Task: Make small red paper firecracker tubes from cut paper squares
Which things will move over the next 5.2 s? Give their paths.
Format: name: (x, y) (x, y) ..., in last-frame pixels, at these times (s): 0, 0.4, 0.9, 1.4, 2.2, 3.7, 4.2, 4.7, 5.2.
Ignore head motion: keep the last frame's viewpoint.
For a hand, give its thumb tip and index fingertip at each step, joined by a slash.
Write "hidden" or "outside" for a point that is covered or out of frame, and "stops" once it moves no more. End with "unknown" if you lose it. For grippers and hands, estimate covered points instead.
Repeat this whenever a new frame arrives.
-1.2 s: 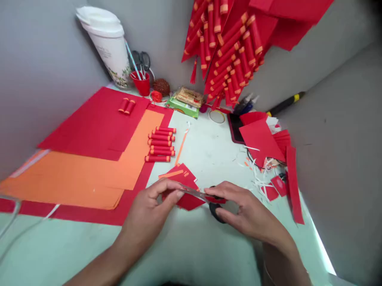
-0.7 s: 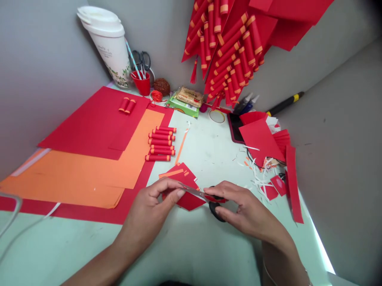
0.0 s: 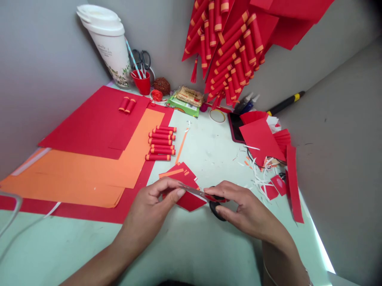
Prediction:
black-handled scissors: (207, 197) (207, 197) (207, 197) (206, 197) (207, 197) (208, 183) (205, 190) (206, 189) (213, 200)
red paper square with orange and white edge strips: (189, 199) (189, 200) (189, 200) (188, 201) (189, 201) (188, 233) stops
thin white trimmed strip: hidden hidden hidden hidden hidden hidden (193, 192) (200, 187) (201, 198)
left hand: (185, 189)/(185, 194) (185, 188)/(184, 194) (185, 189)/(185, 195) (185, 187)/(184, 195) (185, 188)/(184, 195) (193, 204)/(191, 212) (192, 190)/(186, 199) (186, 186)/(179, 202) (196, 197)/(189, 215)
right hand: (219, 209)/(201, 192) (218, 209)/(200, 192) (219, 209)/(201, 192) (218, 208)/(200, 192) (218, 209)/(200, 194) (219, 197)/(208, 178) (215, 197)/(203, 184) (214, 192)/(212, 191) (203, 199)/(206, 211)

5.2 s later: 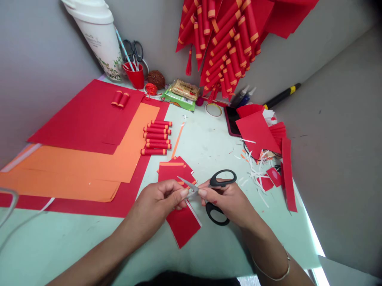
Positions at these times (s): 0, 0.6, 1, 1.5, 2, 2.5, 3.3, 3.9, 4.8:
black-handled scissors: (208, 192) (211, 191) (212, 189) (212, 190) (212, 188) (203, 197) (211, 190) (204, 197) (211, 182)
thin white trimmed strip: (196, 190) (200, 191) (199, 191) (198, 191) (198, 190) (186, 202) (198, 193) (186, 203) (203, 180)
left hand: (191, 189)/(185, 207) (183, 178)/(180, 195) (181, 176)/(183, 190) (182, 180)/(185, 180) (177, 172)/(185, 183) (193, 190)/(189, 201) (185, 182)/(184, 192) (191, 187)/(185, 199) (189, 186)/(185, 186)
right hand: (198, 191)/(201, 202) (203, 187)/(206, 200) (204, 184)/(209, 200) (205, 182)/(211, 199) (205, 182)/(210, 198) (194, 197)/(196, 206) (206, 183)/(211, 200) (195, 194)/(202, 209) (205, 182)/(205, 179)

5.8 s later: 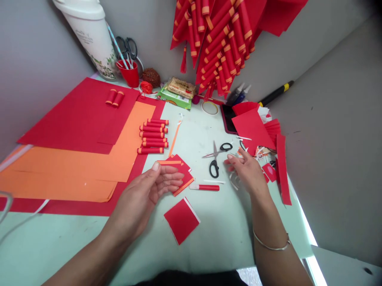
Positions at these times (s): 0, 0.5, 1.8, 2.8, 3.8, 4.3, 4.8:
red paper square with orange and white edge strips: (182, 220) (180, 220) (189, 180) (202, 170) (188, 187) (189, 176) (187, 178)
left hand: (166, 165)/(176, 171) (156, 162)/(169, 165) (182, 183)/(183, 178) (177, 179)/(177, 165) (179, 180)/(176, 176) (178, 180)/(175, 183) (178, 181)/(175, 185)
right hand: (229, 154)/(237, 148) (180, 231)/(177, 210) (197, 184)/(197, 183) (198, 178)/(200, 175) (203, 186)/(197, 187) (197, 180)/(199, 179) (194, 183)/(195, 180)

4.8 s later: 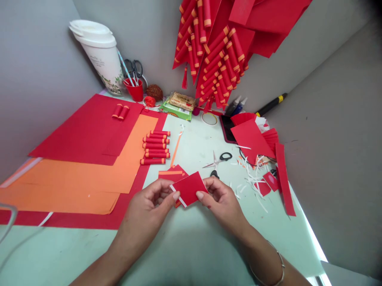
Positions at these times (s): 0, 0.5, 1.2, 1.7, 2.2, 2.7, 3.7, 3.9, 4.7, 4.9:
red paper square with orange and white edge strips: (189, 189) (194, 193) (190, 205) (192, 206) (191, 211) (195, 193) (194, 184) (194, 186) (196, 204) (194, 208)
left hand: (181, 192)/(177, 196) (177, 195)/(182, 197) (175, 193)/(178, 190) (178, 195)/(179, 197) (180, 195)/(185, 193) (183, 195)/(180, 203) (184, 193)/(176, 207) (183, 194)/(175, 208) (185, 197)/(179, 210) (187, 195)/(180, 207)
right hand: (196, 194)/(197, 191) (207, 194)/(204, 192) (203, 201)/(205, 206) (204, 195)/(204, 200) (200, 197)/(203, 202) (195, 198)/(196, 198) (195, 195)/(191, 192) (196, 194)/(193, 193) (199, 191)/(199, 188) (196, 194)/(198, 194)

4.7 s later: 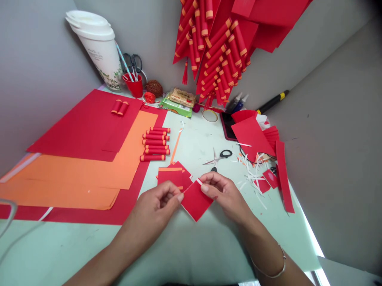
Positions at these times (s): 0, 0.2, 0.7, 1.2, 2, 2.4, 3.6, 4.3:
black-handled scissors: (217, 161) (217, 161) (217, 161) (217, 163) (202, 183) (209, 177) (208, 195) (205, 196)
red paper square with orange and white edge strips: (196, 200) (194, 204) (183, 202) (181, 203) (187, 217) (181, 214) (171, 191) (173, 191)
left hand: (185, 193)/(179, 205) (187, 191)/(180, 203) (184, 193)/(182, 201) (184, 192)/(181, 201) (191, 198)/(189, 209) (189, 203)/(185, 204) (175, 183)/(177, 183) (176, 183)/(177, 188)
right hand: (199, 187)/(198, 184) (196, 190)/(198, 191) (215, 167)/(213, 167) (217, 174)/(221, 179) (213, 191)/(198, 184) (224, 174)/(200, 175) (218, 209)/(199, 191) (216, 207)/(197, 192)

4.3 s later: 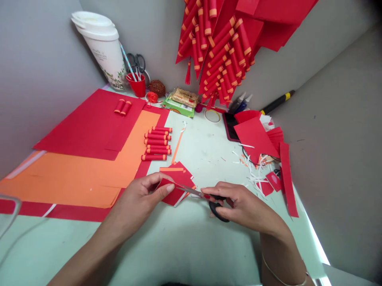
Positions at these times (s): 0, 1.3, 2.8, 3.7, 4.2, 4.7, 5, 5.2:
left hand: (176, 184)/(178, 188) (178, 183)/(177, 189) (179, 184)/(177, 193) stops

